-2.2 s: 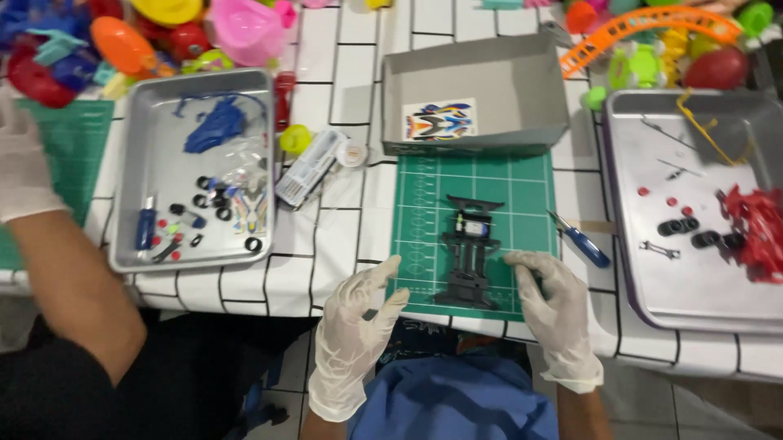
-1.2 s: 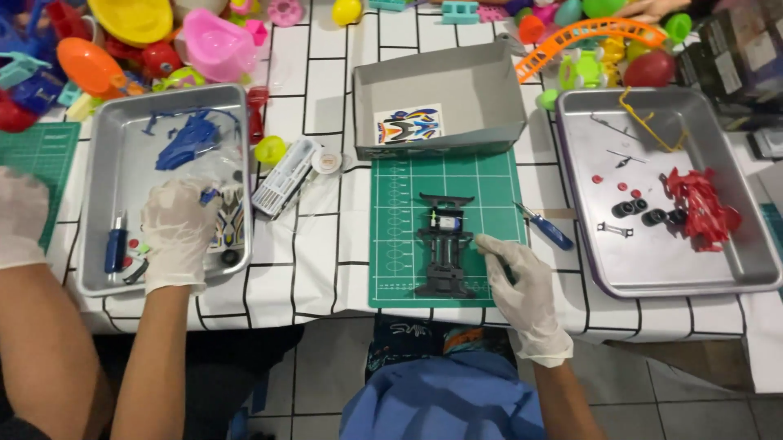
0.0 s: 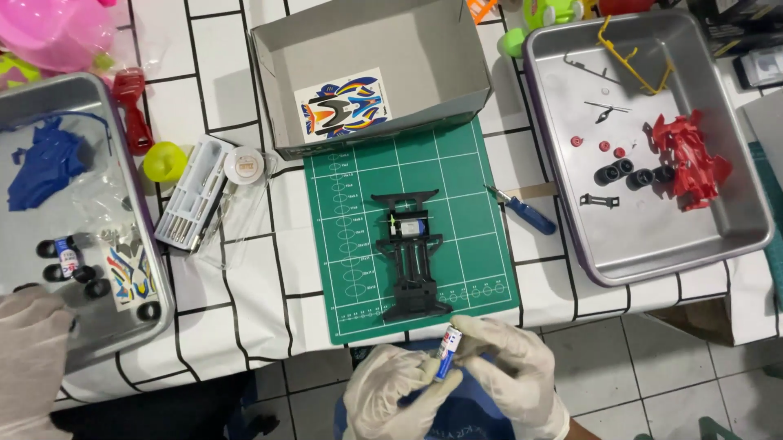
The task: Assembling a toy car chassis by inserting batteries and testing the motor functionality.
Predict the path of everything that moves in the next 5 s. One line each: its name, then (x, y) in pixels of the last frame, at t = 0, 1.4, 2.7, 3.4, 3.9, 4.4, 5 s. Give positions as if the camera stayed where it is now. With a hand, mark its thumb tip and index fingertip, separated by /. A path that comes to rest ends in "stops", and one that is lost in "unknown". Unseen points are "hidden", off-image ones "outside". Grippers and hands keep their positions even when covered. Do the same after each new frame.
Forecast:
blue and white AA battery: (448, 352) (418, 253) (418, 264) (427, 259) (423, 258) (421, 262) (418, 262)
left hand: (457, 366)/(432, 382) (427, 308)/(399, 275) (431, 308)/(402, 274) (432, 308)/(402, 275) (430, 307)/(402, 277) stops
right hand: (464, 360)/(461, 317) (418, 255)/(427, 232) (419, 251)/(417, 239) (428, 259)/(439, 240) (421, 251)/(428, 234) (420, 251)/(420, 234) (416, 255)/(416, 248)

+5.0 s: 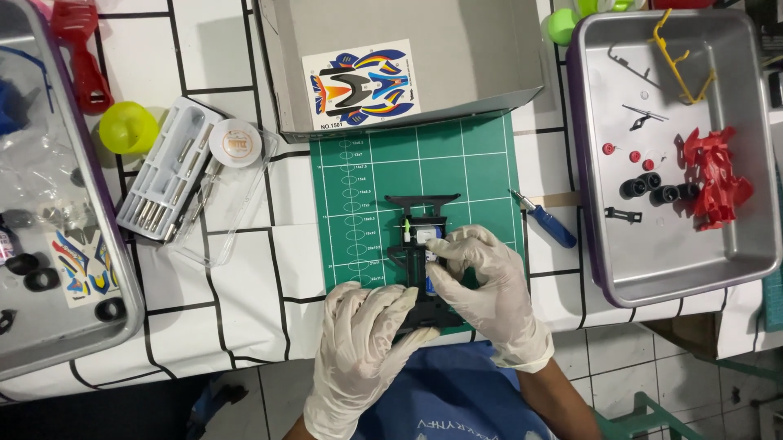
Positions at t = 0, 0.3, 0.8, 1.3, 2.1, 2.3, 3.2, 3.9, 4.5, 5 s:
black toy car chassis: (425, 262) (424, 259) (421, 253) (423, 249) (423, 249) (423, 249) (458, 347) stops
blue and white AA battery: (4, 243) (4, 243) (4, 243) (4, 243) (4, 243) (4, 243) (4, 243) outside (182, 408) outside
left hand: (440, 325)/(411, 293) (437, 323)/(410, 292) (443, 320)/(412, 292) (438, 317)/(411, 290) (436, 323)/(403, 327) (433, 324)/(407, 320) (74, 237)/(52, 253) (147, 166)/(123, 158) (148, 279)/(112, 263) (401, 421)/outside
right hand: (430, 265)/(433, 259) (428, 269)/(435, 246) (428, 282)/(430, 267) (466, 278)/(447, 273) (462, 277)/(460, 271) (459, 281)/(452, 281) (489, 317)/(478, 289) (475, 301)/(463, 278) (476, 306)/(465, 283) (495, 367)/(492, 338)

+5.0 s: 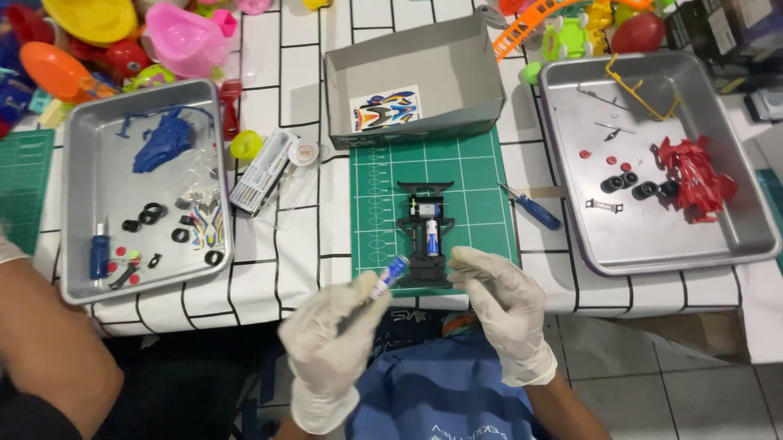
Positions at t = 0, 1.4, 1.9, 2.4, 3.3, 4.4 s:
black toy car chassis: (425, 235) (457, 253) (457, 248) stops
blue and white AA battery: (388, 277) (549, 278) (556, 265) (553, 247) (459, 245) (455, 254)
left hand: (386, 291)/(367, 288) (453, 293)/(423, 198) (455, 288)/(437, 199) (455, 285)/(438, 201) (458, 285)/(441, 198) (449, 282)/(434, 201)
right hand: (468, 280)/(463, 253) (556, 293)/(558, 259) (551, 285)/(564, 252) (556, 265)/(558, 256) (471, 283)/(466, 256) (492, 285)/(465, 267)

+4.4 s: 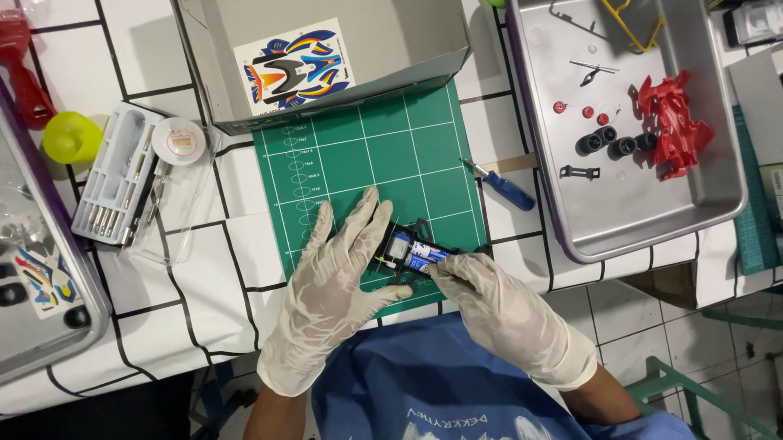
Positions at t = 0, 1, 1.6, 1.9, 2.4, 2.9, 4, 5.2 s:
black toy car chassis: (422, 258) (422, 245) (429, 236) (424, 250) (400, 255) (412, 266) (382, 222) (387, 241)
left hand: (416, 294)/(388, 205) (417, 279)/(385, 259) (440, 277)/(401, 236) (454, 275)/(435, 249) (428, 263)/(395, 236) (423, 236)/(418, 221) (425, 230)/(404, 233) (422, 264)/(400, 225)
right hand: (463, 282)/(431, 266) (427, 279)/(451, 233) (441, 279)/(456, 249) (438, 297)/(451, 263) (451, 268)/(450, 245) (447, 288)/(417, 295) (373, 215)/(377, 180) (439, 257)/(475, 228)

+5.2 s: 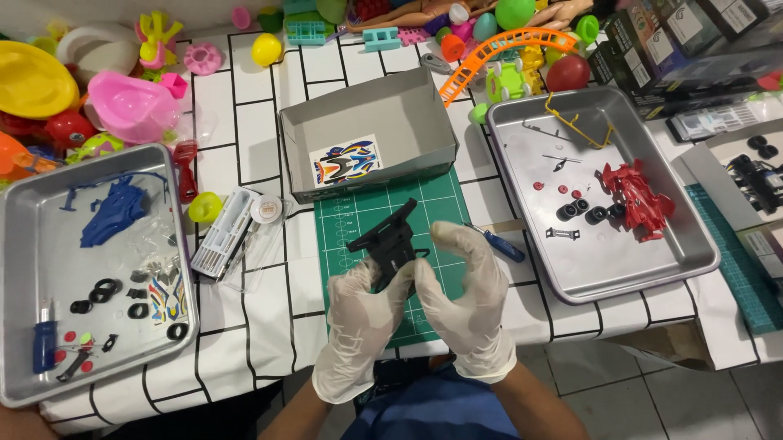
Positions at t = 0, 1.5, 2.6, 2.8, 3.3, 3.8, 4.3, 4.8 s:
black toy car chassis: (394, 254) (406, 259) (420, 279) (427, 261) (414, 264) (415, 267) (409, 263) (409, 261)
blue and white AA battery: (415, 276) (415, 276) (415, 276) (415, 276) (415, 276) (415, 276) (404, 262) (408, 261)
left hand: (416, 268)/(404, 247) (403, 280)/(403, 258) (391, 266)/(410, 243) (387, 275)/(361, 234) (415, 285)/(415, 271) (417, 281)/(412, 273) (412, 280)/(403, 267) (413, 290)/(406, 261)
right hand: (425, 258)/(443, 232) (415, 263)/(435, 219) (423, 297)/(413, 276) (425, 281)/(426, 266) (422, 281)/(423, 279) (412, 275)/(414, 263) (416, 277)/(414, 254) (416, 278)/(417, 250)

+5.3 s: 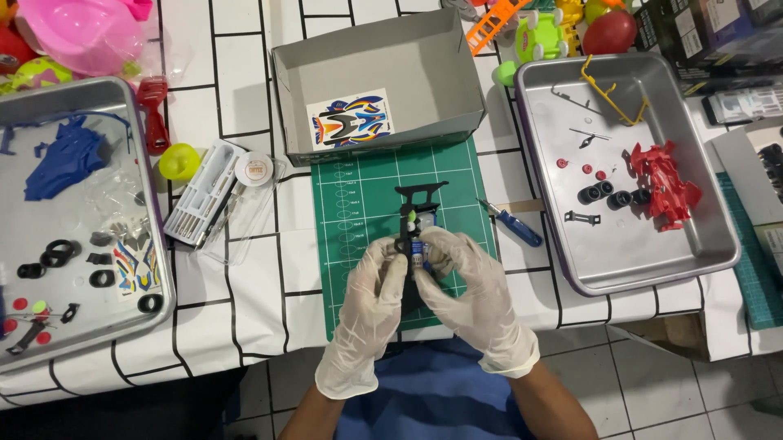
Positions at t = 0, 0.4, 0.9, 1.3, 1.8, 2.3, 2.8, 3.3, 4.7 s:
blue and white AA battery: (417, 253) (422, 258) (481, 255) (478, 262) (454, 279) (452, 236) (452, 234) (485, 241) (465, 294)
left hand: (399, 254)/(411, 242) (399, 257)/(404, 254) (384, 248)/(397, 235) (381, 245)/(398, 230) (380, 255)/(388, 239) (388, 256)/(402, 238) (396, 259)/(409, 243) (394, 260)/(406, 236) (386, 262)/(388, 230)
right hand: (416, 268)/(420, 236) (411, 268)/(423, 245) (485, 257)/(503, 239) (479, 270)/(490, 238) (449, 295)/(470, 244) (413, 240)/(419, 243) (414, 232)/(422, 248) (451, 229)/(449, 221) (461, 310)/(465, 267)

